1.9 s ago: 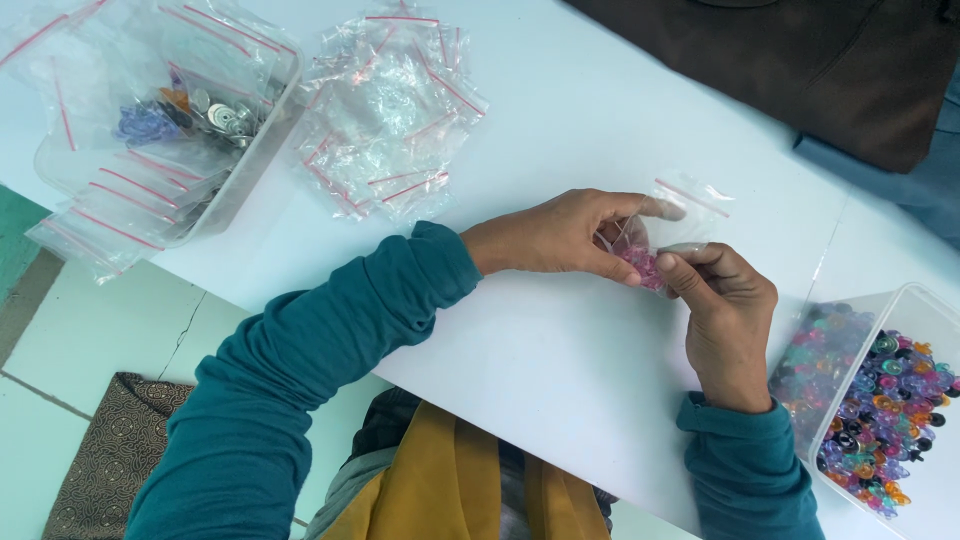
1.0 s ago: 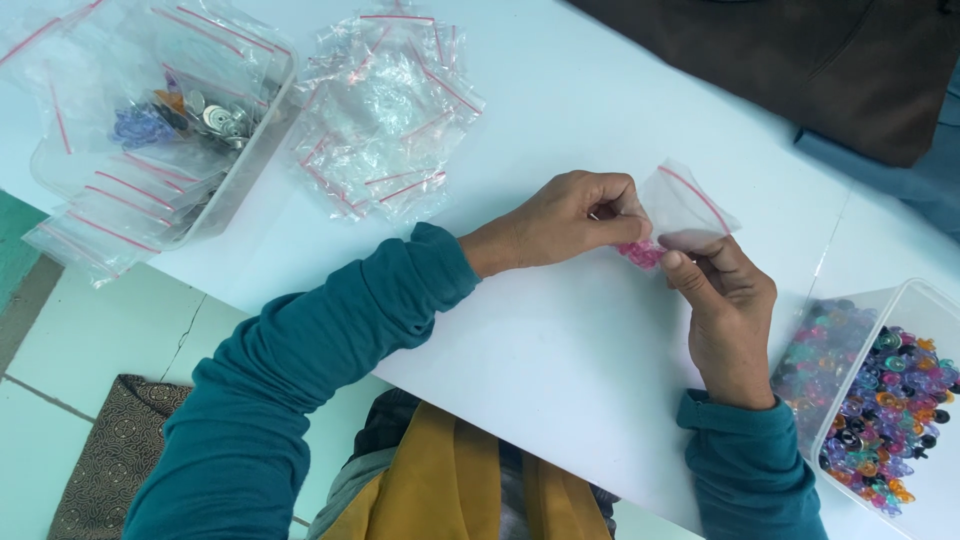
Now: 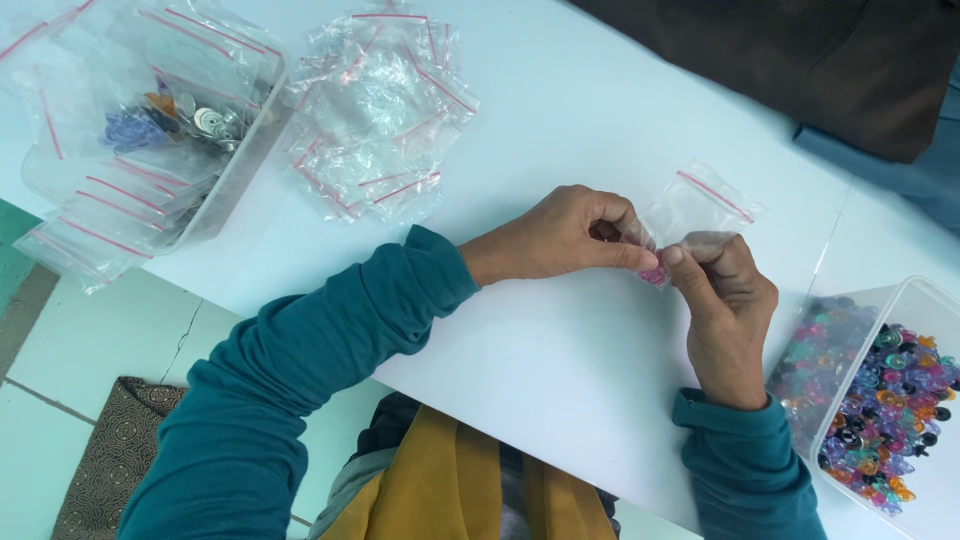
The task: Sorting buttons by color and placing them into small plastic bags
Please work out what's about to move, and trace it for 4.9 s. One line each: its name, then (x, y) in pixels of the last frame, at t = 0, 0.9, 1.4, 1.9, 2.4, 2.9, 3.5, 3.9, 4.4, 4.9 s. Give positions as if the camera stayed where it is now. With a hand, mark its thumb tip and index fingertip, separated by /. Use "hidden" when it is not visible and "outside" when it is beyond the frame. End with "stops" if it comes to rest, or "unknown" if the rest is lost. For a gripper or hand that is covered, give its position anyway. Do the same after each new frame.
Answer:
small zip bag of pink buttons: (687, 225) (677, 228) (675, 224) (685, 233) (684, 233) (680, 243) (677, 241) (670, 232) (675, 248) (668, 249)
left hand: (657, 268)/(645, 258) (657, 263)/(645, 257) (653, 245)/(650, 246) (654, 251)/(652, 250) (649, 263)/(642, 257) (653, 270)/(638, 268) (654, 266)/(636, 267) (653, 261)/(642, 263) (652, 276)/(629, 274) (653, 253)/(651, 247)
right hand: (672, 246)/(671, 268) (665, 253)/(666, 266) (679, 251)/(677, 267) (667, 255)/(669, 267) (682, 242)/(686, 255) (694, 245)/(697, 251) (684, 246)/(685, 249) (669, 251)/(669, 254) (676, 250)/(679, 254) (691, 253)/(685, 254)

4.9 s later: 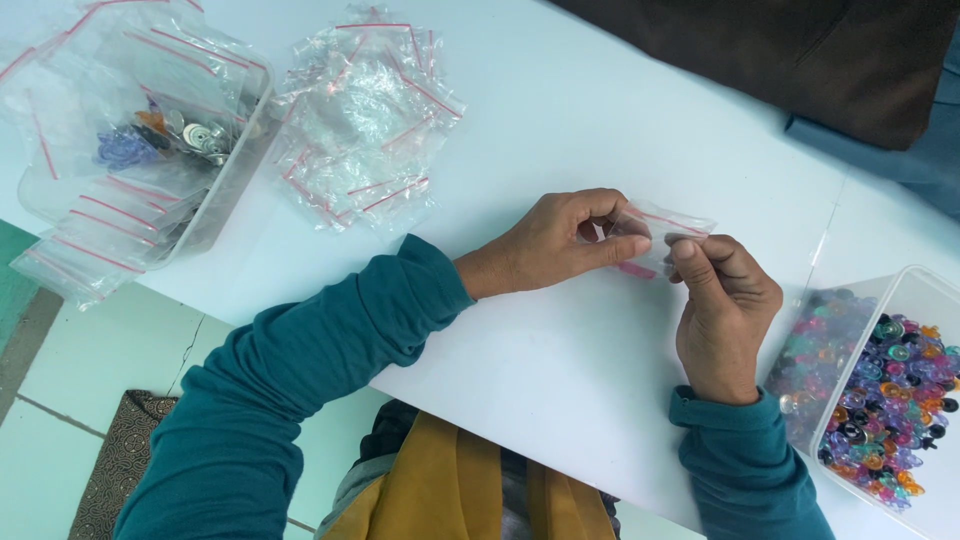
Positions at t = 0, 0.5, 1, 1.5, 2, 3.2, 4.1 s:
small zip bag of pink buttons: (658, 241) (660, 243) (654, 237) (641, 237) (639, 251) (559, 242) (181, 172)
left hand: (643, 245)/(642, 240) (643, 246)/(642, 244) (635, 227)/(631, 231) (636, 235)/(632, 235) (643, 257)/(644, 246) (424, 270)/(431, 201) (191, 267)/(183, 249)
right hand: (682, 245)/(677, 246) (657, 249)/(658, 250) (625, 256)/(632, 262) (674, 243)/(674, 246) (660, 253)/(658, 253) (565, 254)/(566, 245) (170, 121)/(149, 49)

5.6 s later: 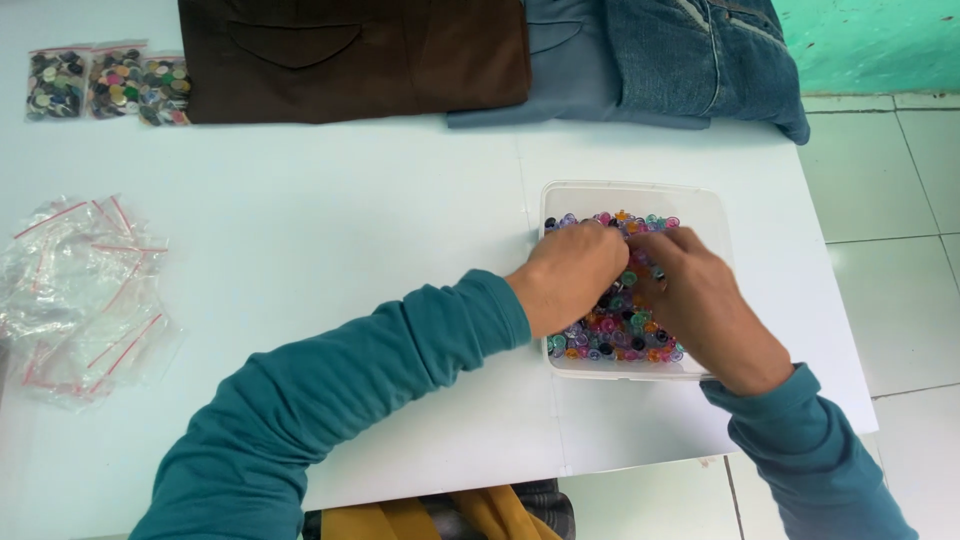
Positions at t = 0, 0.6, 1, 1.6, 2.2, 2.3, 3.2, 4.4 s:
left hand: (599, 259)/(588, 269) (582, 282)/(600, 285) (619, 320)/(607, 299) (582, 295)/(589, 284) (359, 287)/(346, 275) (360, 284)/(349, 272) (497, 268)/(492, 273) (435, 285)/(427, 269)
right hand: (641, 279)/(629, 239) (669, 307)/(636, 278) (645, 313)/(638, 289) (622, 309)/(620, 285) (393, 292)/(390, 278) (393, 284)/(388, 271) (533, 315)/(535, 297) (542, 305)/(545, 290)

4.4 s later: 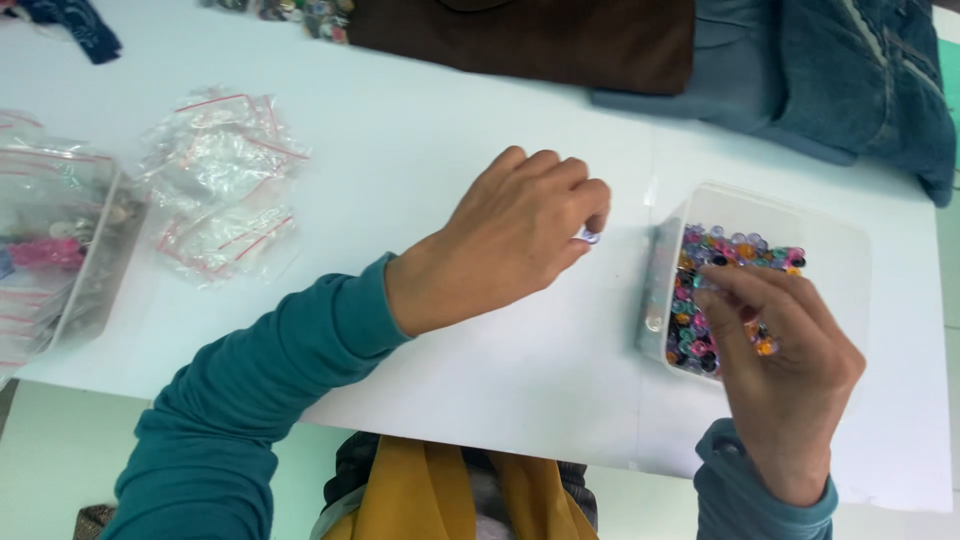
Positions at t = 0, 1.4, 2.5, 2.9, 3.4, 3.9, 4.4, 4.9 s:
translucent purple button: (590, 235) hidden (470, 259) stops
translucent purple button: (699, 280) (495, 258) stops
translucent purple button: hidden hidden hidden hidden (497, 245) (464, 292) (465, 290) hidden
translucent purple button: hidden hidden hidden hidden (612, 263) (490, 289) (494, 292) hidden
left hand: (581, 247)/(586, 228) (497, 244)/(500, 226) (709, 279)/(704, 285) (719, 255)/(716, 273) (504, 252)/(481, 239) (468, 296)/(454, 281) (469, 295)/(456, 281) (493, 272)/(481, 258)
right hand: (702, 290)/(714, 275) (531, 265)/(523, 245) (730, 324)/(725, 310) (738, 311)/(744, 298) (617, 271)/(621, 254) (489, 292)/(489, 284) (492, 298)/(492, 284) (515, 299)/(511, 282)

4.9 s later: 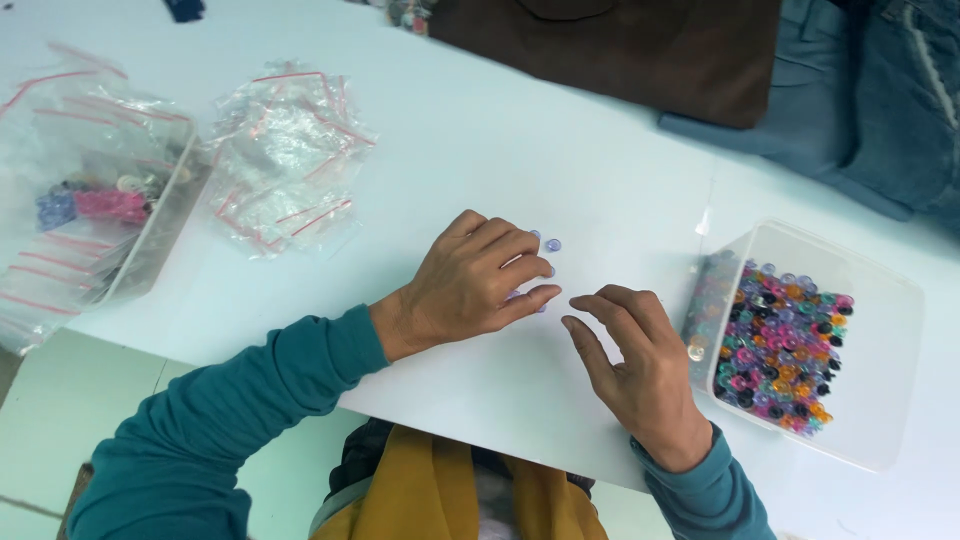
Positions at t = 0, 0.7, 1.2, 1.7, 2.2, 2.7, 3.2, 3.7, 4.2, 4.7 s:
translucent purple button: hidden hidden hidden hidden (675, 265) (491, 326) (492, 329) hidden hidden hidden
translucent purple button: hidden hidden hidden hidden (738, 322) (529, 343) stops
left hand: (554, 288)/(544, 272) (788, 307)/(775, 308) (778, 293)/(773, 302) (785, 289)/(785, 299) (665, 266)/(650, 245) (477, 304)/(463, 322) (490, 329)/(471, 318) (506, 327)/(483, 312) (741, 331)/(739, 344) (753, 307)/(746, 311)
right hand: (573, 317)/(573, 301) (771, 365)/(773, 347) (768, 370)/(765, 351) (786, 357)/(792, 344) (746, 336)/(757, 321) (531, 343)/(537, 337) (527, 339)/(533, 331) (558, 351)/(568, 327) (819, 382)/(809, 363) (769, 369)/(766, 347)

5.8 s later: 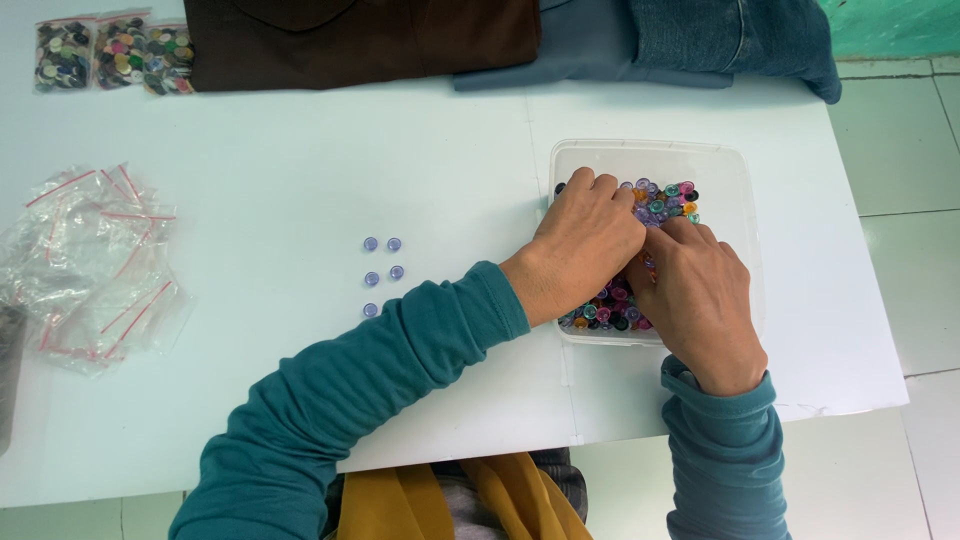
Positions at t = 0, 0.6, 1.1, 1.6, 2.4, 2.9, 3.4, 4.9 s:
translucent purple button: hidden (432, 198) (379, 212) (371, 213) stops
translucent purple button: hidden (512, 216) (395, 210) (391, 215) stops
empty clear zip bag: hidden hidden hidden hidden hidden (144, 369) (145, 398) (231, 219)
left hand: (607, 234)/(606, 236) (420, 199)/(420, 196) (369, 216)/(366, 212) (363, 224)/(356, 214) (347, 238)/(345, 217) (171, 405)/(171, 388) (118, 423)/(108, 405) (244, 220)/(237, 218)
right hand: (639, 269)/(641, 258) (528, 220)/(524, 212) (405, 206)/(400, 204) (401, 214)/(397, 208) (399, 217)/(388, 206) (206, 363)/(184, 345) (195, 414)/(210, 376) (254, 201)/(241, 183)

